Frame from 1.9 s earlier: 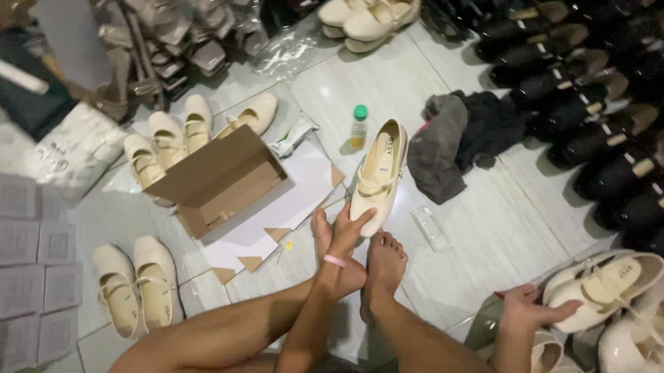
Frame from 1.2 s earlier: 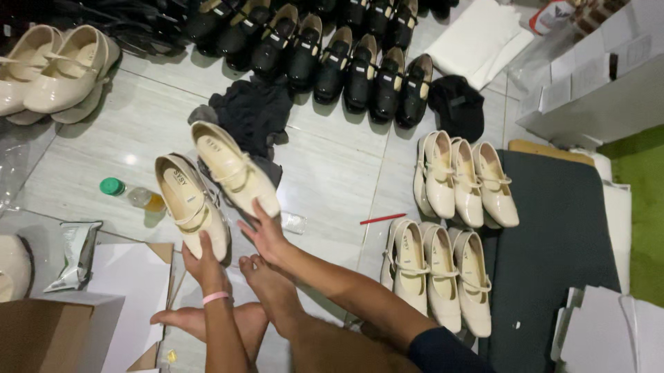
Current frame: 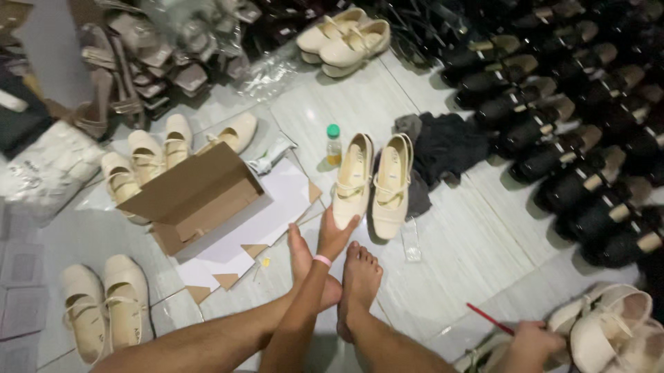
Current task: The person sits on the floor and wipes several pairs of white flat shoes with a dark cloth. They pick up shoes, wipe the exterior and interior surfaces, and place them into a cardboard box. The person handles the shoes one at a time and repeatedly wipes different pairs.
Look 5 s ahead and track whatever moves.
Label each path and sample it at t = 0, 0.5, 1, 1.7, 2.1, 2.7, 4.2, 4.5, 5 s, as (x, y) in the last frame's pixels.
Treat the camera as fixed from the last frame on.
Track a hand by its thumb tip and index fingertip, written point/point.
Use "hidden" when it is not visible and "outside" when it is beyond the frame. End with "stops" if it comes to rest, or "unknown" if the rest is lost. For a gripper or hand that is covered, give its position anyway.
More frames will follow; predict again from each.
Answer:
cream Mary Jane shoe: (600, 316) (587, 294) hidden hidden hidden hidden hidden hidden (297, 194)
cream Mary Jane shoe: (569, 314) (542, 290) hidden hidden hidden hidden hidden hidden hidden
cream strapped flat mule: (85, 313) (85, 313) (85, 313) (85, 313) (85, 313) (59, 306) (62, 267) (65, 264) (112, 231)
cream strapped flat mule: (127, 303) (127, 303) (127, 303) (127, 303) (127, 303) (122, 285) (147, 256) (156, 256) (197, 228)
left hand: (358, 218)/(340, 203) (355, 221)/(339, 207) (327, 250)/(325, 235) (266, 303)/(242, 263) (119, 327)/(76, 335) (115, 318)/(95, 318) (120, 302)/(100, 299) (124, 303)/(104, 300) (157, 273)/(141, 269)
right hand: (355, 256)/(357, 249) (459, 277)/(460, 270) (351, 280)/(348, 273) (294, 289)/(293, 283) (291, 261)/(290, 255) (165, 293)/(151, 265) (141, 242)/(106, 213) (143, 231)/(109, 200) (206, 276)/(207, 246)

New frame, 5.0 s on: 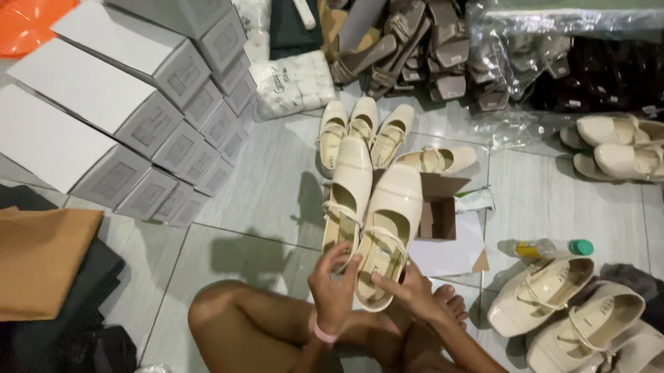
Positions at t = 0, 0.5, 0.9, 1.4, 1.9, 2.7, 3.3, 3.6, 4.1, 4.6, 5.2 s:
cream strapped flat mule: (348, 199) (313, 266) (334, 265) (367, 256) (370, 321) (383, 326) (388, 327) (389, 328) (393, 328) (395, 252) (396, 234)
cream strapped flat mule: (389, 236) (420, 206) (422, 210) (382, 217) (376, 298) (388, 301) (394, 301) (395, 303) (397, 304) (403, 233) (402, 218)
left hand: (358, 262)/(348, 248) (276, 277)/(276, 270) (287, 276)/(287, 270) (330, 244)/(329, 236) (342, 293)/(331, 276) (354, 351)/(356, 280) (363, 340)/(350, 281) (362, 336)/(356, 279) (368, 335)/(357, 279) (371, 260)/(359, 209) (362, 244)/(366, 191)
right hand: (376, 287)/(382, 255) (429, 247)/(437, 216) (440, 234)/(442, 206) (417, 236)/(412, 202) (401, 305)/(393, 278) (424, 343)/(402, 292) (429, 339)/(431, 278) (429, 340)/(431, 286) (434, 342)/(437, 289) (442, 266)/(461, 229) (441, 253)/(444, 204)

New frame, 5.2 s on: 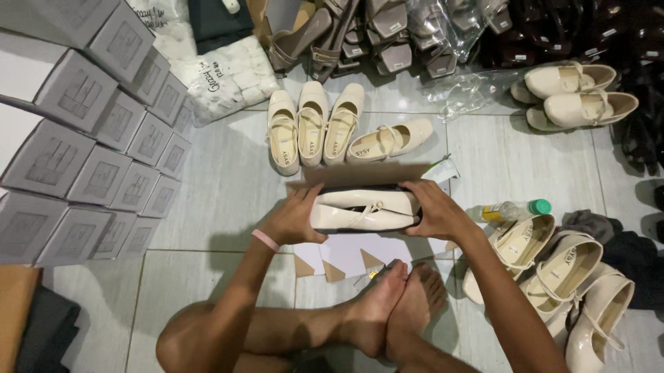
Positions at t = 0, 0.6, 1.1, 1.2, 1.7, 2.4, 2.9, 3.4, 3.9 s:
cream Mary Jane shoe: (516, 250) (516, 250) (516, 250) (516, 250) (509, 259) (460, 287) (480, 268) (468, 251) (468, 251)
cream Mary Jane shoe: hidden hidden hidden hidden (496, 238) (484, 245) (503, 234) (493, 238) (493, 238)
cream Mary Jane shoe: (560, 278) (560, 278) (560, 278) (560, 278) (560, 278) (560, 278) (560, 278) outside outside
cream Mary Jane shoe: hidden hidden hidden hidden (586, 268) (586, 268) (586, 268) (560, 278) (497, 337)
cream Mary Jane shoe: (599, 323) (599, 323) (599, 323) (599, 323) (576, 326) outside outside stops
cream Mary Jane shoe: (565, 316) (565, 316) (565, 316) (565, 316) (563, 316) outside outside stops
open cardboard shoe box: (363, 202) (378, 196) (375, 193) (379, 191) (366, 192) stops
left hand: (325, 240)/(320, 182) (334, 226)/(327, 180) (346, 217)/(333, 178) (359, 220)/(345, 179) (506, 273)/(488, 244) (457, 302)/(453, 274) (495, 292)/(502, 254) (550, 313)/(566, 299) outside/(511, 348)
right hand: (408, 232)/(402, 182) (405, 223)/(415, 181) (524, 252)/(560, 246) (611, 302)/(655, 319) (590, 333)/(566, 322) outside (542, 362)/(570, 357) outside outside

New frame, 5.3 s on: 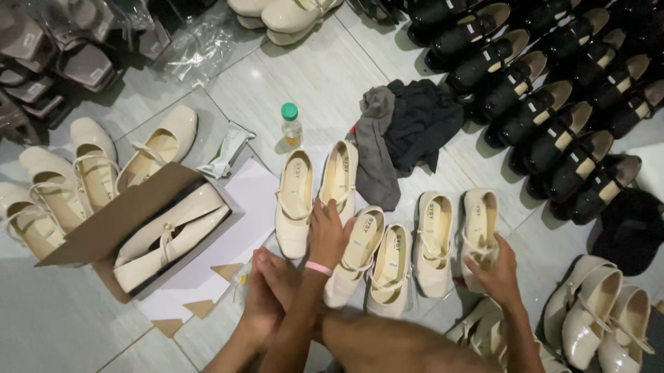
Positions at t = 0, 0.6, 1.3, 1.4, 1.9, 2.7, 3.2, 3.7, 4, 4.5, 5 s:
cream Mary Jane shoe: (337, 186) (322, 199) (285, 256) stops
cream Mary Jane shoe: (479, 236) (456, 215) stops
open cardboard shoe box: (158, 230) (158, 230) (158, 230) (158, 230) (158, 230) (181, 233) (181, 239) (175, 237) (171, 242) stops
dark cloth: (407, 133) (395, 141) (353, 187) (356, 191) (316, 163) (361, 142) (372, 139) (340, 155) (315, 173) (299, 187) (302, 182)
small bottle with green cap: (292, 125) (292, 125) (292, 125) (292, 125) (292, 125) (294, 114) (337, 80) (253, 120) (232, 129) stops
left hand: (354, 221)/(330, 197) (334, 235)/(311, 208) (333, 253)/(340, 234) (327, 246)/(332, 228) (310, 241)/(303, 214) (123, 273)/(144, 276) (138, 285)/(147, 284) (218, 268)/(157, 260) (225, 272)/(157, 250) (229, 274)/(169, 247) (226, 273)/(169, 247)
right hand: (468, 257)/(499, 232) (380, 173)/(398, 169) (391, 260)/(387, 239) (400, 262)/(400, 253) (342, 166)/(333, 157) (301, 106)/(317, 97) (351, 83)/(339, 81) (266, 116)/(278, 104) (250, 221)/(244, 208) (213, 232)/(212, 220) (214, 229)/(214, 219)

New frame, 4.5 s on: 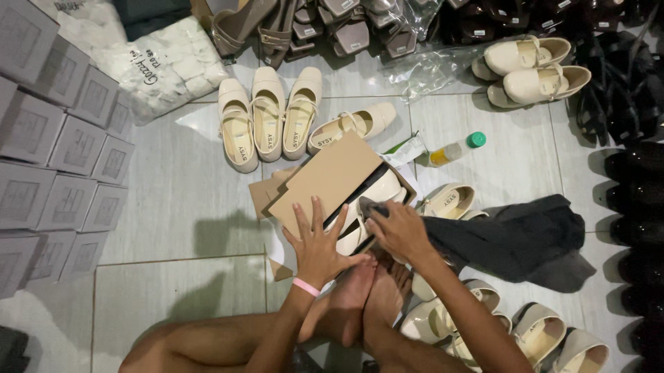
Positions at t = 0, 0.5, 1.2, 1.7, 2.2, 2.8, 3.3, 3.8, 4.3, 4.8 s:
cream strapped flat mule: (356, 234) (356, 234) (356, 234) (356, 234) (356, 234) (356, 234) (315, 254) (244, 279) (184, 284) (182, 260)
cream strapped flat mule: (376, 194) (376, 194) (376, 194) (376, 194) (376, 194) (376, 194) (316, 228) (258, 249) (206, 251) (213, 232)
open cardboard shoe box: (344, 202) (344, 202) (344, 199) (344, 201) (344, 198) (349, 195) (339, 201) (283, 209) (237, 203) (253, 181)
dark cloth: (508, 243) (508, 239) (513, 242) (503, 241) (491, 241) (486, 243) (487, 228) (435, 212) hidden hidden
left hand: (370, 259)/(345, 205) (369, 257)/(345, 206) (347, 241)/(307, 209) (294, 237)/(287, 224) (297, 230)/(304, 228) (305, 231)/(302, 228) (286, 248)/(280, 235) (293, 263)/(272, 256) (270, 254)/(245, 246) (251, 243)/(223, 236)
right hand: (379, 216)/(381, 206) (379, 214)/(381, 205) (388, 210)/(392, 204) (372, 224)/(372, 213) (348, 243)/(344, 232) (346, 242)/(345, 230) (438, 212)/(452, 200) (331, 237)/(331, 213) (290, 241)/(296, 222) (291, 216)/(292, 203)

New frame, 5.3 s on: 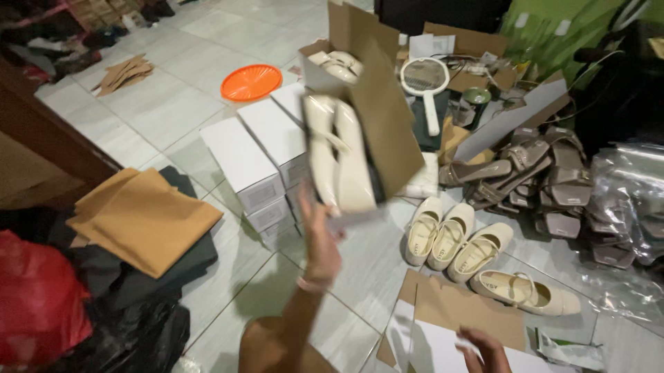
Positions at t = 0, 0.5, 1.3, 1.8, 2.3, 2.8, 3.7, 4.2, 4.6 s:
open cardboard shoe box: (358, 147) hidden hidden hidden hidden hidden (315, 110) hidden hidden
white fold-up shoe box: (467, 354) (467, 354) (467, 354) (497, 354) (478, 346) (474, 329) (461, 327) (472, 333) (471, 341)
left hand: (324, 209)/(313, 186) outside (440, 370)/outside outside outside/(464, 362) (448, 362)/(458, 345) (420, 323)/(431, 325) (441, 335)/(436, 321) (423, 315)/(422, 300)
right hand: (465, 329)/(473, 310) outside outside outside outside (470, 354)/(491, 343) (492, 371)/(494, 355) outside/(508, 347) (507, 356)/(516, 350)

